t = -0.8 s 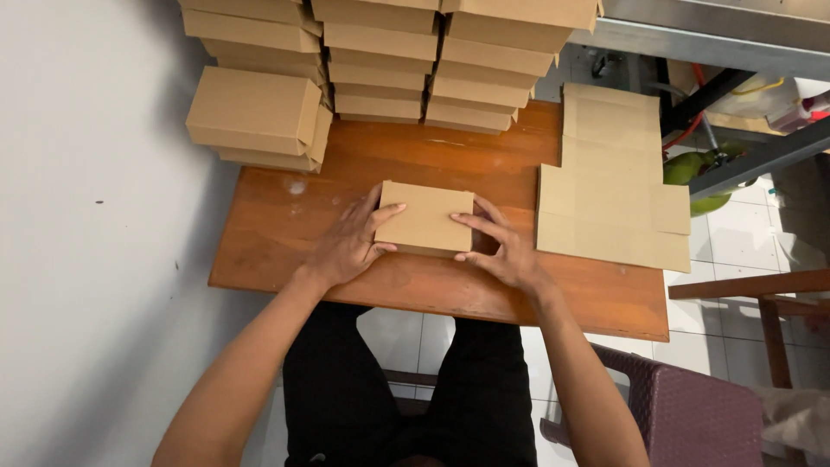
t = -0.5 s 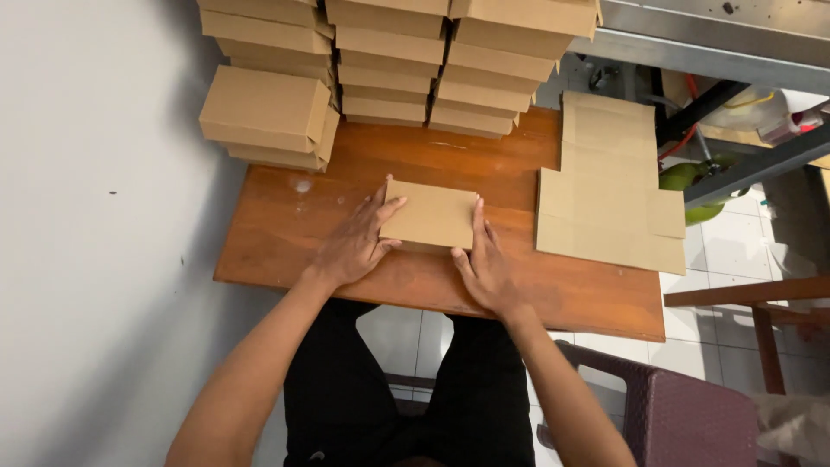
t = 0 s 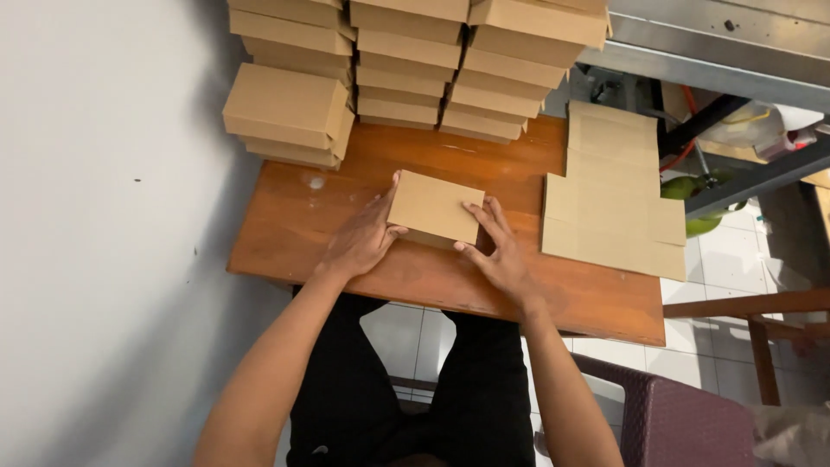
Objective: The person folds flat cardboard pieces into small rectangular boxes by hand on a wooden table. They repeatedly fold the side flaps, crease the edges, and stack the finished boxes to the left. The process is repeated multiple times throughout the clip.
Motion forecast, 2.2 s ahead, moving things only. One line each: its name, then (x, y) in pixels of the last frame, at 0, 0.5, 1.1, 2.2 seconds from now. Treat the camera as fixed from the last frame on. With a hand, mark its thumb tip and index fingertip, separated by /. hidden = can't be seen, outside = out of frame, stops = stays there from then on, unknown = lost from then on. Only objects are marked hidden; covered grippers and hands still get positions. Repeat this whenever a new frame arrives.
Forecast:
folded brown cardboard box: (434, 209) (436, 210) (298, 88) (274, 72)
left hand: (411, 229)/(396, 176) (408, 231)/(397, 190) (377, 231)/(373, 214) (377, 230)/(376, 218)
right hand: (455, 250)/(465, 205) (461, 256)/(463, 209) (335, 137)/(340, 78) (434, 212)/(449, 160)

